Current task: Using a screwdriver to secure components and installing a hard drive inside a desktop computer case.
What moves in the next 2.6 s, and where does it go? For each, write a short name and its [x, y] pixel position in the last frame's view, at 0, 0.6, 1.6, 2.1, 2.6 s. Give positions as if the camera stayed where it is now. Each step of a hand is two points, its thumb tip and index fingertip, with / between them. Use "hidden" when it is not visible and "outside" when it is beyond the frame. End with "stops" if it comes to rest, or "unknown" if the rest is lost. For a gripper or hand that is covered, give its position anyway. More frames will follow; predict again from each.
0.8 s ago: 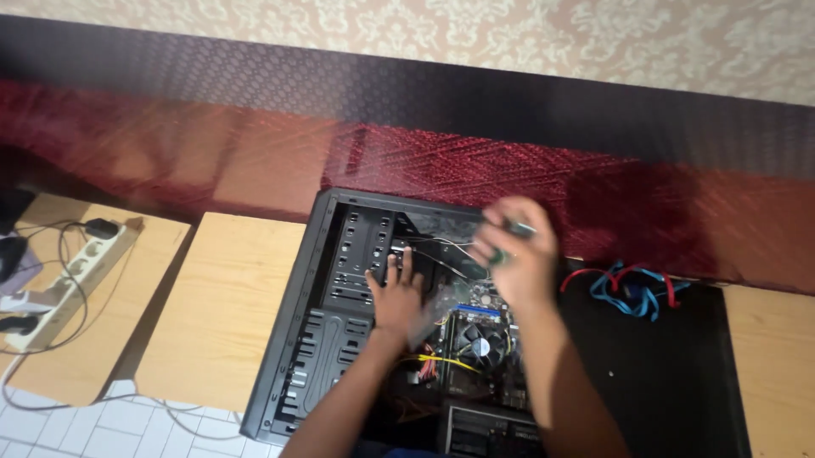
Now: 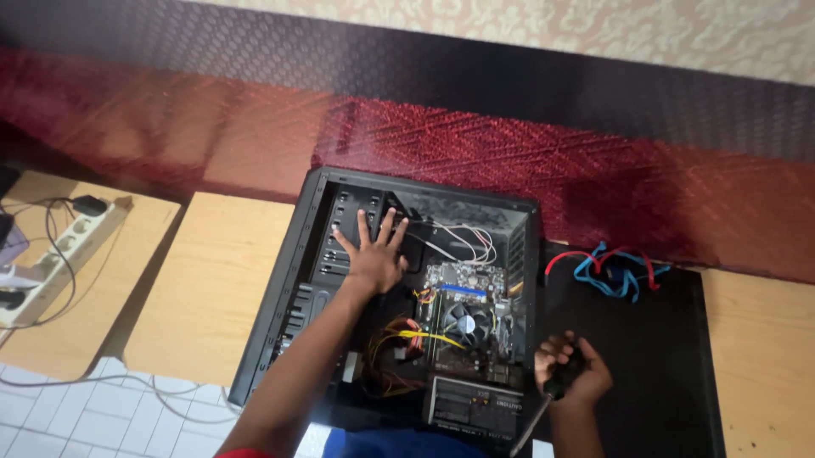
screwdriver with dark green handle: [551, 392] [699, 401] [621, 366] stops
left hand: [404, 260]/[401, 221] [398, 269]/[395, 228] [387, 278]/[392, 252] stops
right hand: [583, 343]/[575, 336] [696, 428]/[685, 413] [588, 356]/[584, 355] [752, 441]/[756, 443] outside

